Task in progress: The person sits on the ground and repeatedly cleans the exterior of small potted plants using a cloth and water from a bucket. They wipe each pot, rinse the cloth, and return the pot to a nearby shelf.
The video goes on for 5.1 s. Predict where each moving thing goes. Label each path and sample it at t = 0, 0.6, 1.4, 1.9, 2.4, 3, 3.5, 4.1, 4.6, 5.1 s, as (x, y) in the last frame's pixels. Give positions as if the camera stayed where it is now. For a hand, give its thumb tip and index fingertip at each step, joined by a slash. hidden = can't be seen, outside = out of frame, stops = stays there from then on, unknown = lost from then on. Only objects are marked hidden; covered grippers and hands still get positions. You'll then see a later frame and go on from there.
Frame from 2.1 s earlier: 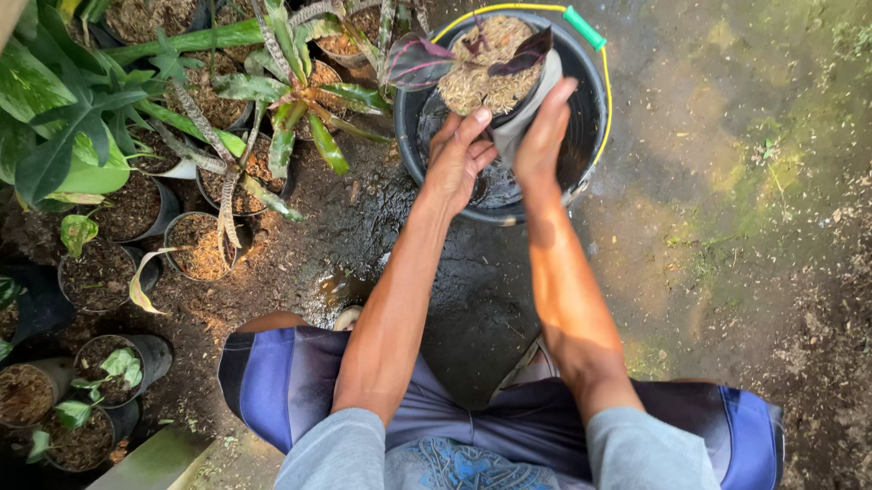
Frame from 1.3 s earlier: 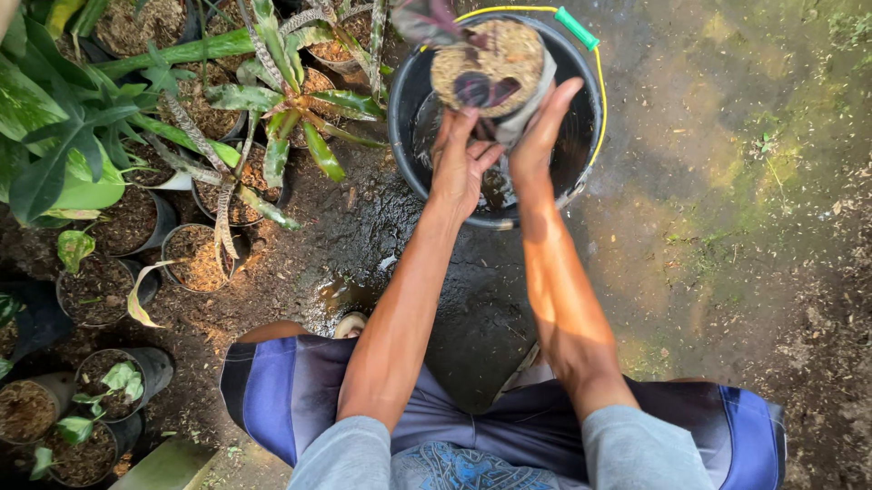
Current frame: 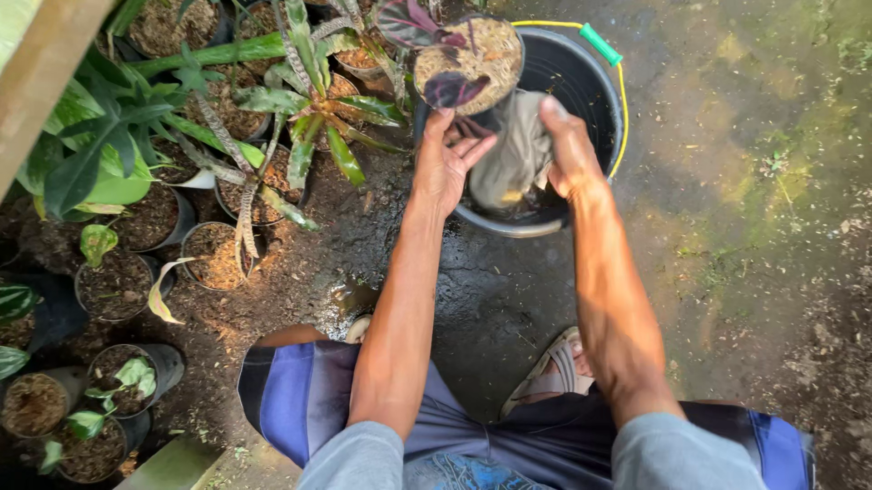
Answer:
black pot with tall purple-leaved plant: (470, 71) (507, 103) (507, 116) (479, 87) (517, 98) (575, 103) (594, 74) (578, 89) (502, 83) (518, 105)
grey cloth: (512, 152) (555, 97) (535, 166) (507, 159) (553, 145) hidden hidden hidden hidden (493, 199)
left hand: (447, 116)/(454, 108) (481, 141)/(495, 137) (469, 137)/(478, 124) (446, 125)/(463, 115) (473, 134)/(486, 117) (502, 132)/(504, 127) (511, 146)/(516, 143) (470, 91)/(484, 107) (447, 112)/(462, 99) (469, 132)/(463, 98)
right hand: (541, 107)/(524, 115) (611, 55)/(528, 45) (551, 97)/(504, 102) (534, 107)/(517, 108) (594, 49)/(516, 52) (635, 89)/(586, 80) (680, 75)/(601, 87) (657, 75)/(582, 69) (553, 82)/(526, 90) (469, 150)/(463, 133)

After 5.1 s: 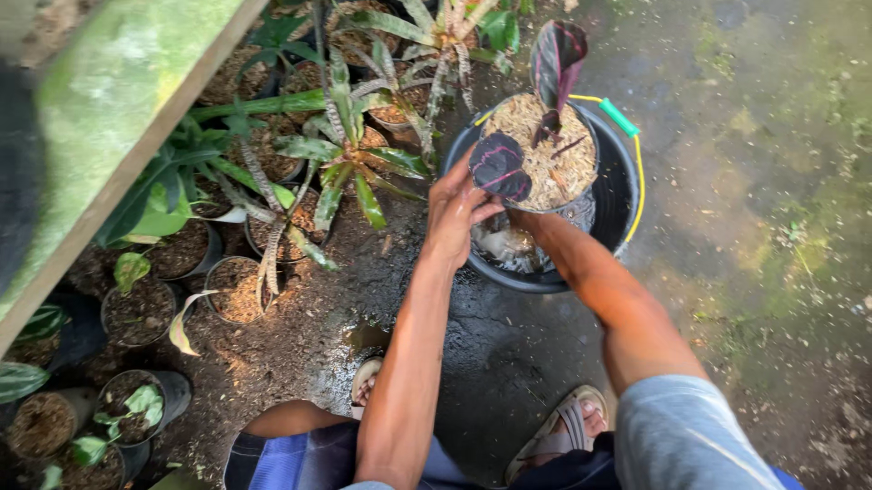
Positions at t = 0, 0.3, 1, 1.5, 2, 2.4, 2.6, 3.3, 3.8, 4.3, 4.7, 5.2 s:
grey cloth: (507, 242) hidden hidden hidden hidden (656, 395) stops
left hand: (486, 178)/(481, 144) (482, 169)/(478, 134) (820, 78)/(741, 68) unknown
right hand: (484, 194)/(479, 177) (550, 181)/(542, 164) outside unknown

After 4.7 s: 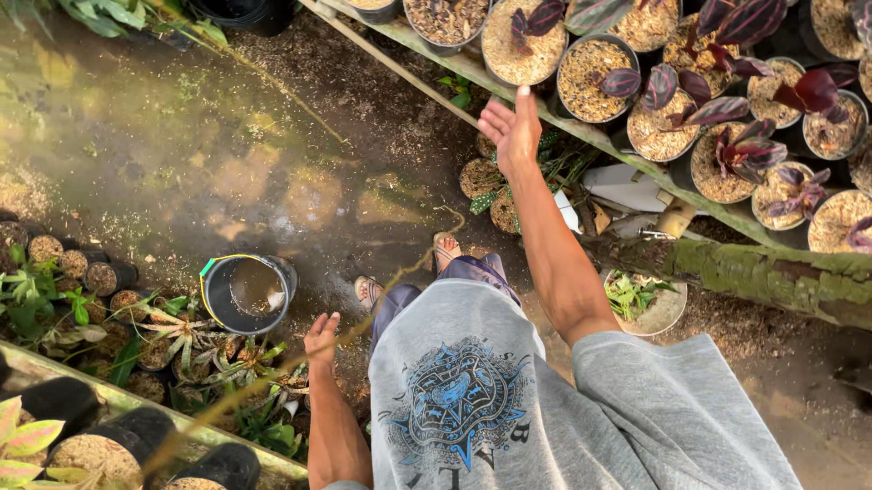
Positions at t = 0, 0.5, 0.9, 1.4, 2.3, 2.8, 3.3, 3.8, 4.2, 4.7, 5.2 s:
black pot with small purple-leaved plant: (525, 44) (521, 58) (339, 244) outside outside (168, 470) (172, 479) (176, 483) (177, 473) (178, 468) (173, 474)
grey cloth: (275, 299) (275, 299) (275, 299) (275, 299) (275, 299) (295, 325) (261, 312) (245, 325) (228, 301) (235, 298) (230, 308)
left hand: (337, 309)/(325, 308) (340, 332)/(328, 332) (337, 312)/(328, 300) (249, 356)/(266, 321) (162, 461)/(172, 432) (196, 444)/(200, 416) (200, 450)/(202, 420) (208, 433)/(204, 413) (214, 422)/(210, 409) (218, 420)/(209, 408) (205, 424)/(205, 402)
right hand: (525, 93)/(528, 94) (535, 99)/(550, 90) (496, 188)/(491, 171) (291, 322)/(281, 313) (221, 376)/(224, 373) (262, 377)/(261, 367) (229, 380)/(211, 385) (222, 416)/(201, 400) (196, 377)/(183, 381) (190, 371)/(180, 378) (210, 390)/(197, 380)

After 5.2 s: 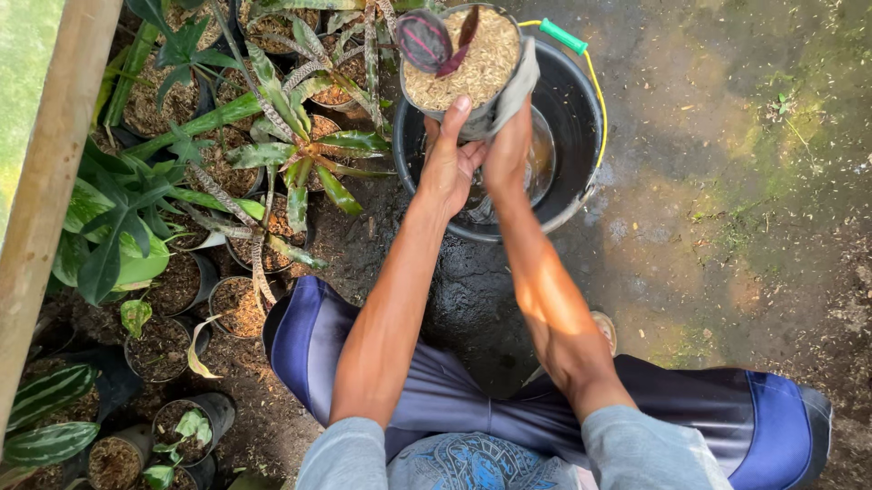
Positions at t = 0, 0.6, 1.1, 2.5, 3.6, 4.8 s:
black pot with small purple-leaved plant: (461, 65) (502, 88) (461, 62) (498, 82) (461, 65) (428, 62)
grey cloth: (510, 95) (504, 170) (502, 129) (561, 59) (505, 108) (488, 156)
left hand: (462, 107)/(446, 91) (464, 119)/(447, 99) (429, 102)/(435, 85) (475, 138)/(444, 99) (466, 106)/(435, 95) (421, 112)/(425, 93)
right hand: (512, 102)/(507, 73) (568, 47)/(534, 33) (533, 91)/(498, 92) (563, 51)/(528, 32) (499, 120)/(491, 105) (533, 102)/(496, 116)

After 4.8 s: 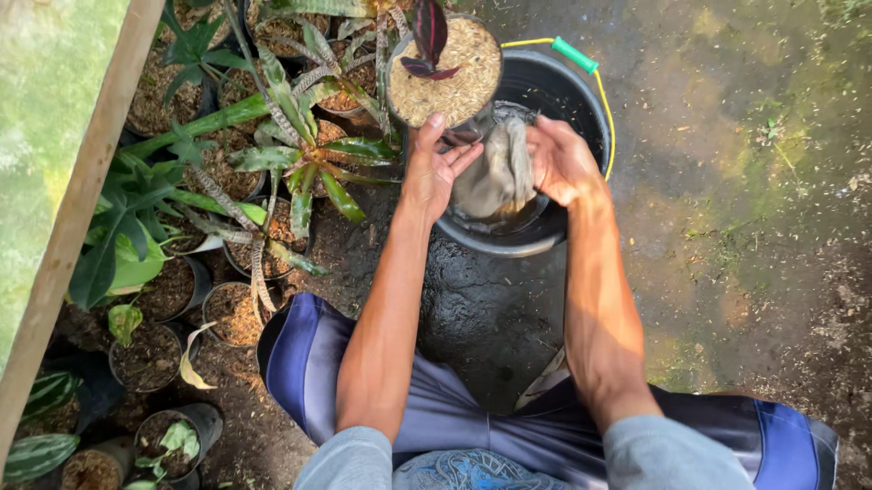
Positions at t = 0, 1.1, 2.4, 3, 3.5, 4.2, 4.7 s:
black pot with small purple-leaved plant: (444, 75) (499, 109) (472, 96) (456, 97) (459, 105) (497, 106) (453, 88)
grey cloth: (497, 169) (515, 173) (509, 133) (498, 182) (503, 137) (558, 96) (495, 131)
left hand: (437, 122)/(437, 105) (485, 156)/(464, 124) (453, 133)/(461, 125) (434, 136)/(440, 119) (451, 145)/(451, 130) (476, 146)/(455, 118) (460, 124)/(441, 112)
right hand: (542, 119)/(506, 131) (564, 85)/(539, 68) (519, 132)/(512, 104) (480, 154)/(482, 154) (544, 121)/(507, 89) (602, 65)/(522, 55) (467, 169)/(493, 124)

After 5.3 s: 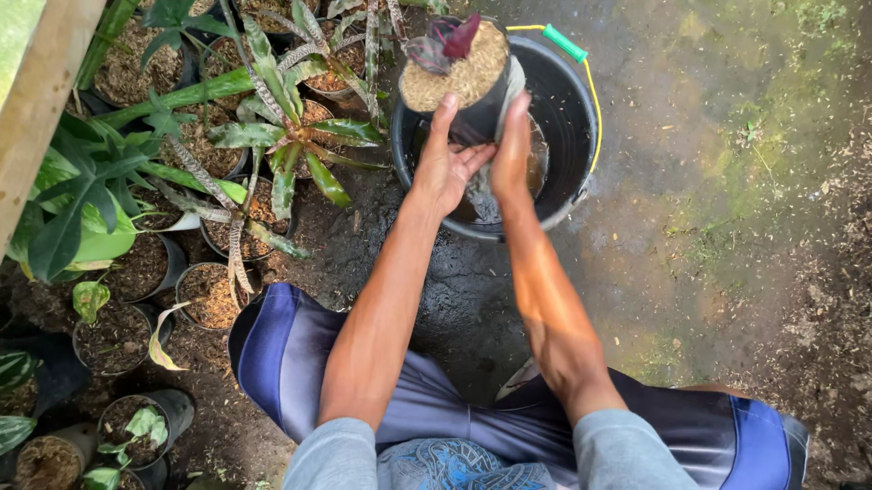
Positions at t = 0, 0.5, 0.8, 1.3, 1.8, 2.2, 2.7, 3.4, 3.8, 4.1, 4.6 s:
black pot with small purple-leaved plant: (455, 75) (483, 109) (512, 103) (470, 86) (464, 88) (474, 99) (529, 118) (529, 106) (501, 104) (471, 80) (478, 74)
grey cloth: (507, 106) (534, 151) (526, 143) (513, 128) (511, 119) (531, 121) (512, 151) (489, 188) (496, 165) (501, 147) (530, 108)
left hand: (442, 107)/(447, 120) (472, 145)/(465, 132) (456, 120)/(444, 106) (448, 118)/(452, 110) (463, 136)/(457, 127) (452, 131)/(446, 107) (434, 113)/(433, 112) (458, 163)/(457, 156) (469, 139)/(453, 112) (458, 119)/(449, 103) (468, 116)/(470, 110)
right hand: (524, 106)/(511, 76) (593, 55)/(542, 50) (616, 76)/(529, 57) (530, 141)/(522, 97) (557, 73)/(509, 50) (566, 124)/(519, 85) (590, 99)/(547, 82) (602, 107)/(559, 81) (575, 128)/(540, 98) (507, 171)/(511, 121) (526, 144)/(532, 87)

